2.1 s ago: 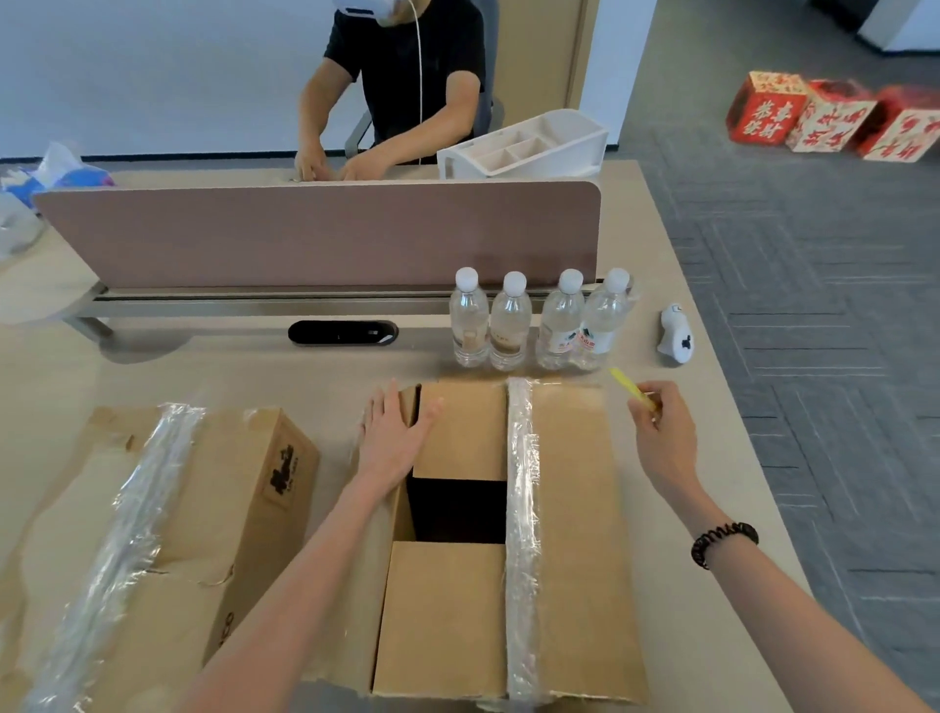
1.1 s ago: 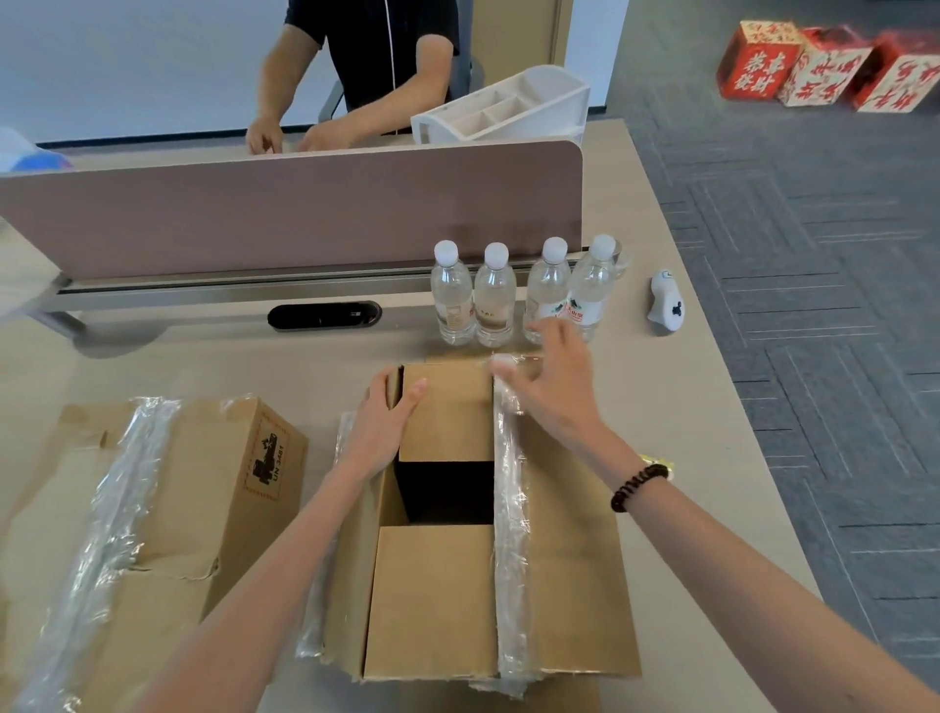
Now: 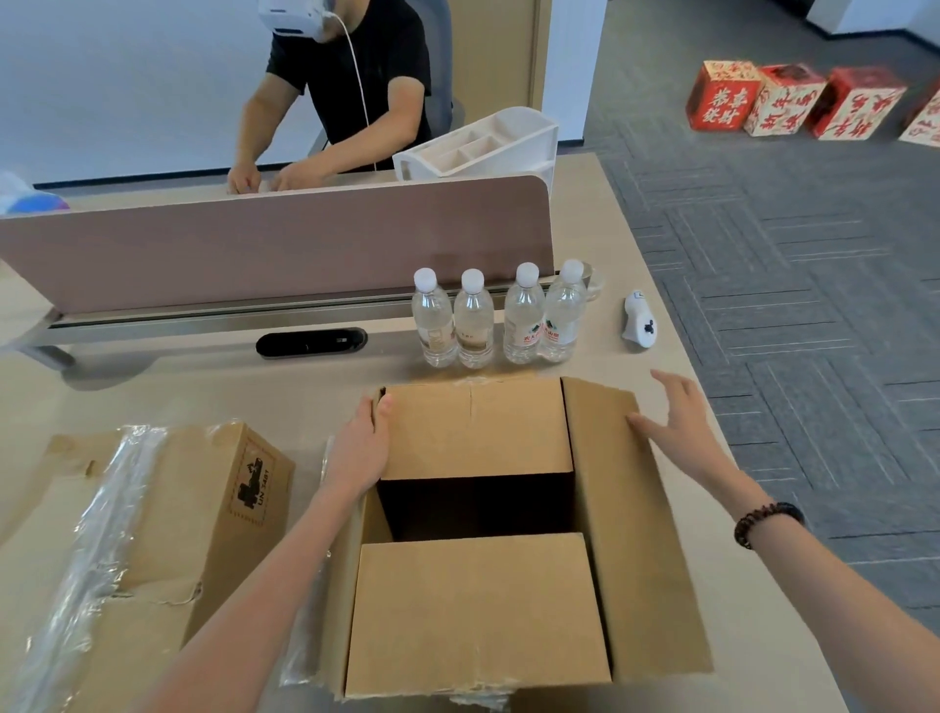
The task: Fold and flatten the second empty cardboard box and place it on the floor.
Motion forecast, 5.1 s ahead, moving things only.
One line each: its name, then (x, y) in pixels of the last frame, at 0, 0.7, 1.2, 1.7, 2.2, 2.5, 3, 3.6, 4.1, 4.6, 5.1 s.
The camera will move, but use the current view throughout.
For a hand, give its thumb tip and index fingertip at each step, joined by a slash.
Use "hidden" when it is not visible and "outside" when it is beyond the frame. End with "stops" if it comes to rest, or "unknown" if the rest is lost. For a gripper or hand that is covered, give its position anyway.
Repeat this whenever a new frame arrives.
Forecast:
empty brown cardboard box: (485, 537) (479, 536) (480, 534) (480, 518) (482, 546) (482, 547) (480, 548) (482, 543) (477, 596) (481, 680) (482, 618)
left hand: (388, 394)/(384, 403) (383, 392)/(395, 443) (368, 405)/(375, 403) (397, 418)/(371, 354) (405, 413)/(398, 379) (412, 412)/(401, 416) (409, 407)/(395, 424) (395, 442)/(398, 405) (392, 565)/(409, 547) outside/(408, 691) outside/(433, 695)
right hand: (632, 416)/(649, 378) (512, 438)/(555, 411) (542, 448)/(561, 386) (548, 331)/(556, 362) (544, 371)/(548, 349) (509, 403)/(519, 401) (511, 394)/(531, 402) (523, 465)/(511, 452) (550, 561)/(537, 573) outside outside/(524, 694)

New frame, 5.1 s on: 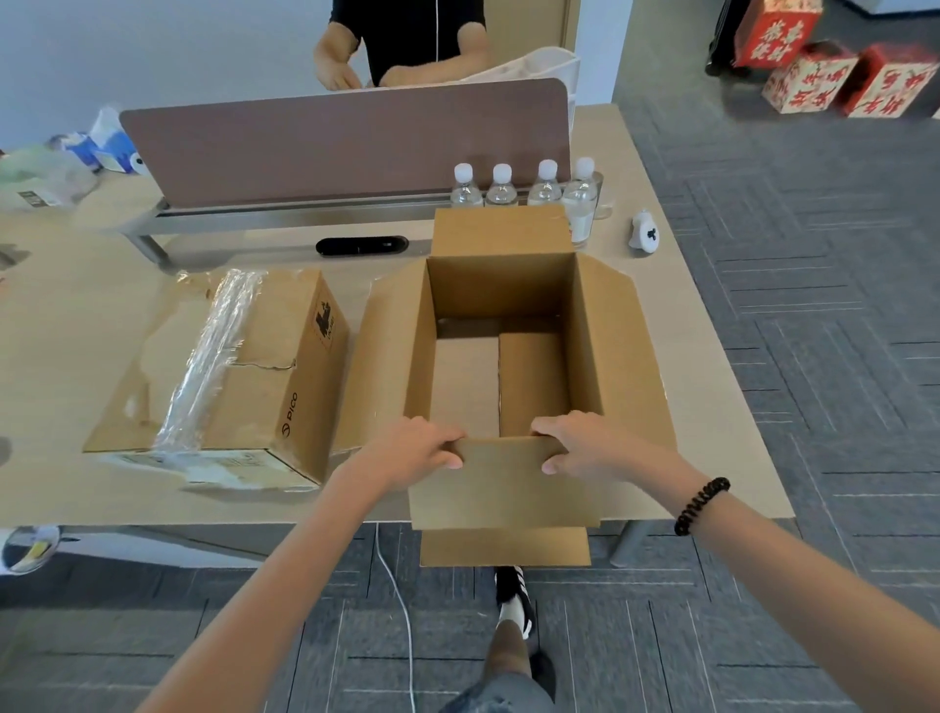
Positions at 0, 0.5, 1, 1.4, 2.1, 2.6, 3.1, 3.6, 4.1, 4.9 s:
empty brown cardboard box: (502, 382) (501, 373) (501, 371) (500, 376) (504, 377) (497, 375) (510, 348) (531, 356) (577, 357) (571, 360)
left hand: (462, 453)/(464, 440) (461, 445)/(452, 449) (466, 449)/(452, 446) (439, 439)/(451, 419) (434, 377)/(400, 335) (417, 393)/(420, 343) (419, 414)/(426, 364) (431, 305)/(450, 281) (504, 161)/(525, 107) outside/(629, 11)
right hand: (541, 465)/(531, 440) (535, 442)/(541, 440) (535, 452)/(539, 441) (519, 431)/(523, 428) (584, 338)/(607, 346) (599, 330)/(598, 353) (605, 293)/(597, 306) (620, 276)/(606, 276) (685, 291)/(662, 278) (701, 309)/(661, 283)

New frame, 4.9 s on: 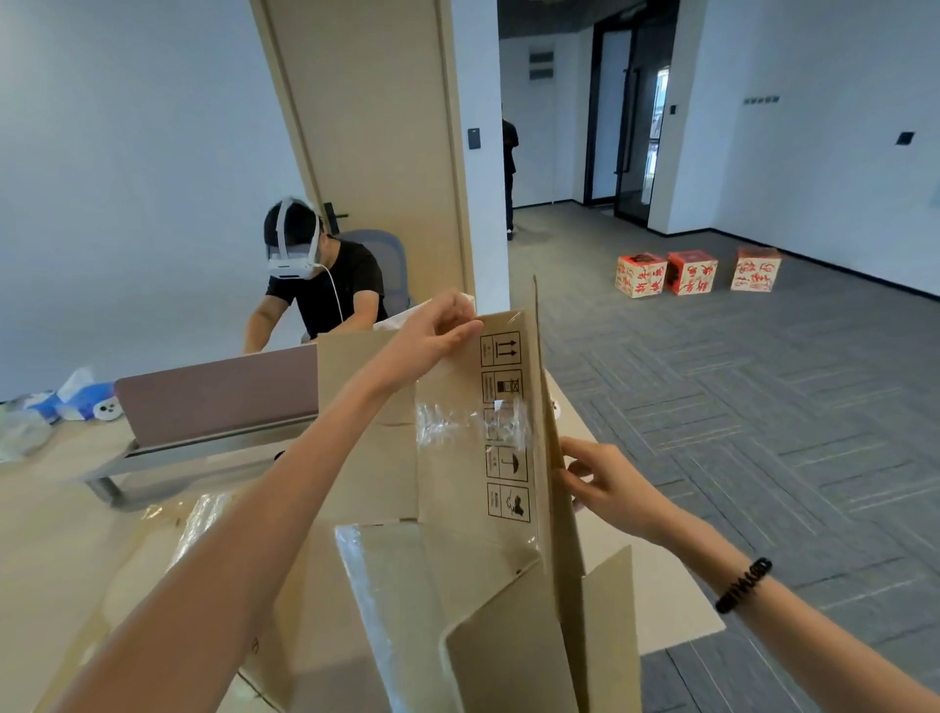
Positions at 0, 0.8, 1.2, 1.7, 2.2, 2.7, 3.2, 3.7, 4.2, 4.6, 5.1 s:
empty brown cardboard box: (485, 515) (466, 502) (445, 503) (489, 526) (494, 555) (466, 529) (459, 531) (459, 546) (458, 545) (460, 550) (467, 574)
left hand: (479, 327)/(472, 328) (460, 324)/(466, 331) (463, 320)/(462, 323) (392, 322)/(383, 340) (421, 365)/(389, 405) (410, 400)/(402, 417) (410, 431)/(391, 455) (415, 465)/(411, 459) (416, 495)/(410, 475) (417, 496)/(412, 475) (408, 509)/(410, 489)
right hand: (554, 466)/(529, 454) (502, 263)/(477, 273) (513, 337)/(513, 345) (549, 328)/(569, 348) (522, 377)/(524, 386) (481, 398)/(480, 407) (471, 428)/(470, 429) (468, 463)/(463, 446) (456, 484)/(464, 462) (456, 485)/(464, 462) (468, 499)/(469, 477)

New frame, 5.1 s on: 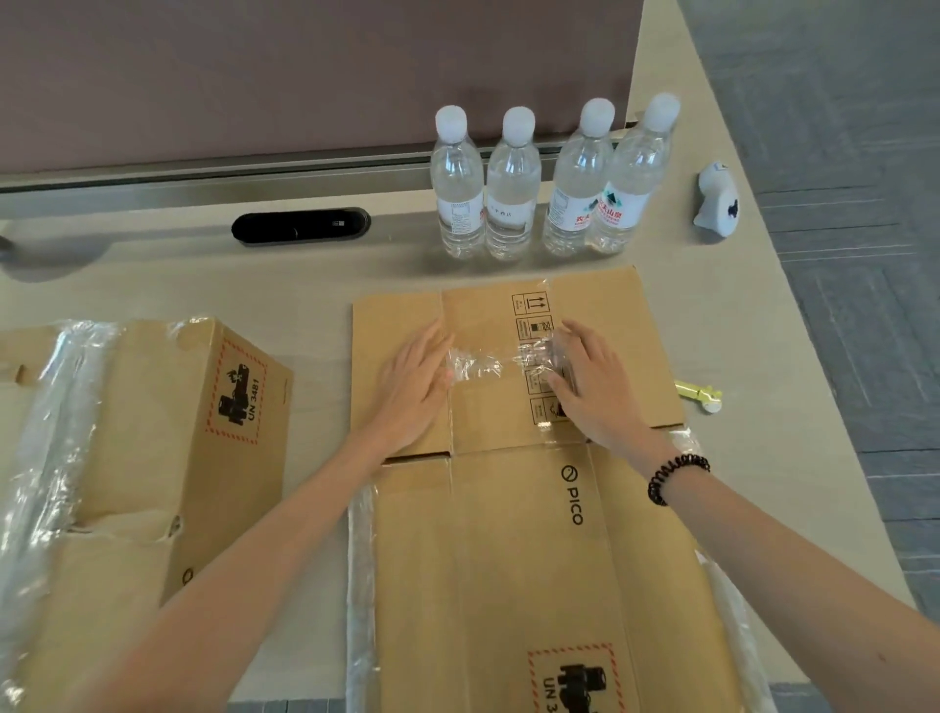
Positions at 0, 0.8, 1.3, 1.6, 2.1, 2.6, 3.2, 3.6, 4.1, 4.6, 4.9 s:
empty brown cardboard box: (532, 492) (536, 514) (531, 522) (534, 525) (533, 524) (516, 536) (639, 576) outside outside hidden hidden
left hand: (447, 370)/(451, 333) (451, 463)/(445, 413) (448, 464)/(452, 417) (387, 448)/(380, 417) (376, 443)/(342, 450) (360, 435)/(329, 435) (419, 420)/(402, 443) outside/(908, 404) unknown
right hand: (550, 373)/(557, 331) (590, 466)/(601, 415) (588, 468)/(598, 416) (653, 456)/(679, 423) (667, 428)/(671, 455) (654, 421)/(645, 433) (888, 440)/(873, 472) outside unknown

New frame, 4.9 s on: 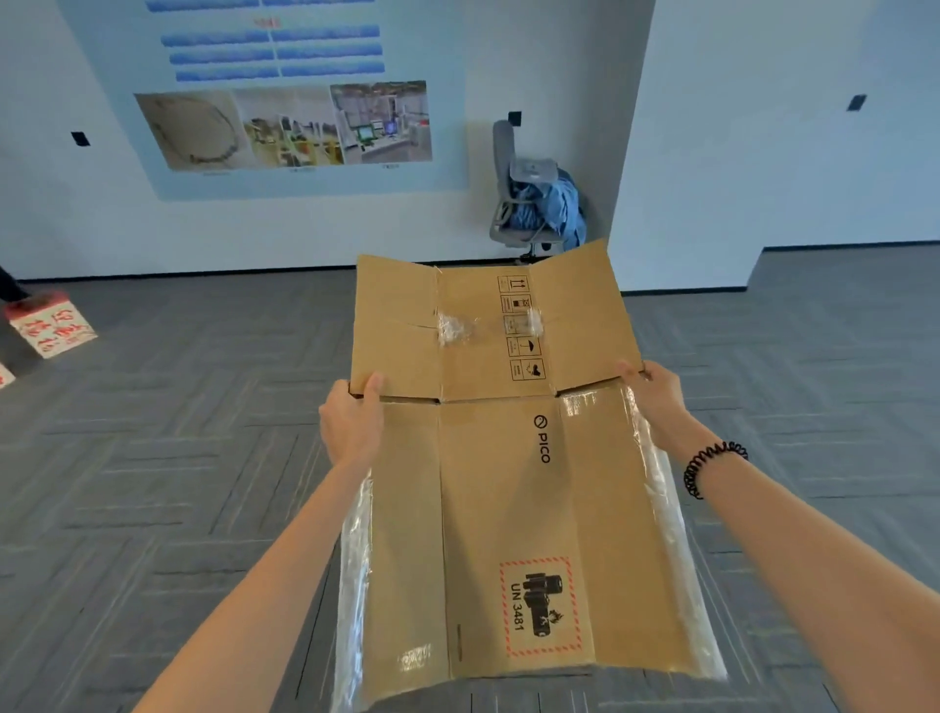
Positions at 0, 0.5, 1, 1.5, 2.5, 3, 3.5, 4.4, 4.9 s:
empty brown cardboard box: (507, 459) (548, 326) (545, 276) (523, 288) (535, 337) (537, 341) (534, 340) (533, 344) (532, 348)
left hand: (373, 374)/(366, 400) (470, 266)/(462, 287) (491, 237)/(485, 251) (488, 262)/(484, 272) (502, 336)/(498, 331) (496, 351)/(495, 346) (501, 358)/(500, 358) (489, 359)/(485, 356) (498, 365)/(484, 358)
right hand: (620, 360)/(623, 383) (620, 274)/(627, 298) (596, 249)/(597, 258) (562, 278)/(560, 277) (562, 331)/(562, 331) (562, 345)/(562, 346) (548, 348)/(546, 351) (552, 362)/(552, 365) (550, 371)/(548, 377)

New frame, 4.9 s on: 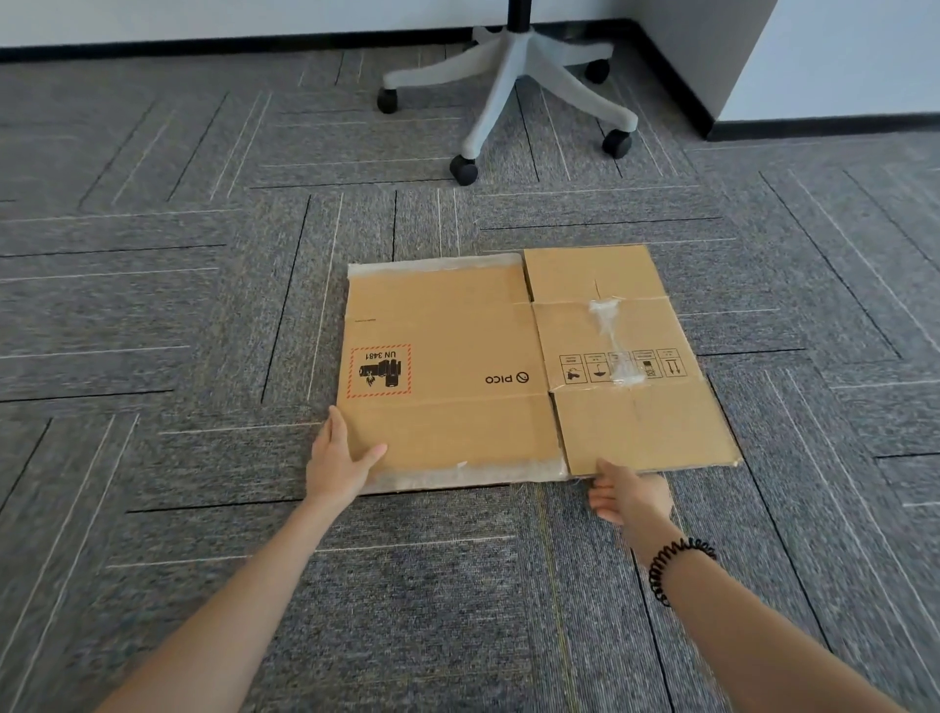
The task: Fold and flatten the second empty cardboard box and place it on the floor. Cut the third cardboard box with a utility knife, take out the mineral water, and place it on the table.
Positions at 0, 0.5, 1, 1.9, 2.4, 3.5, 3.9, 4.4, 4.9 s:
empty brown cardboard box: (526, 368) (525, 366) (507, 321) (507, 321) hidden hidden hidden hidden hidden
left hand: (386, 442)/(329, 405) (383, 446)/(326, 399) (187, 367)/(203, 382) unknown
right hand: (595, 465)/(587, 487) (594, 453)/(593, 478) (499, 327)/(483, 336) unknown

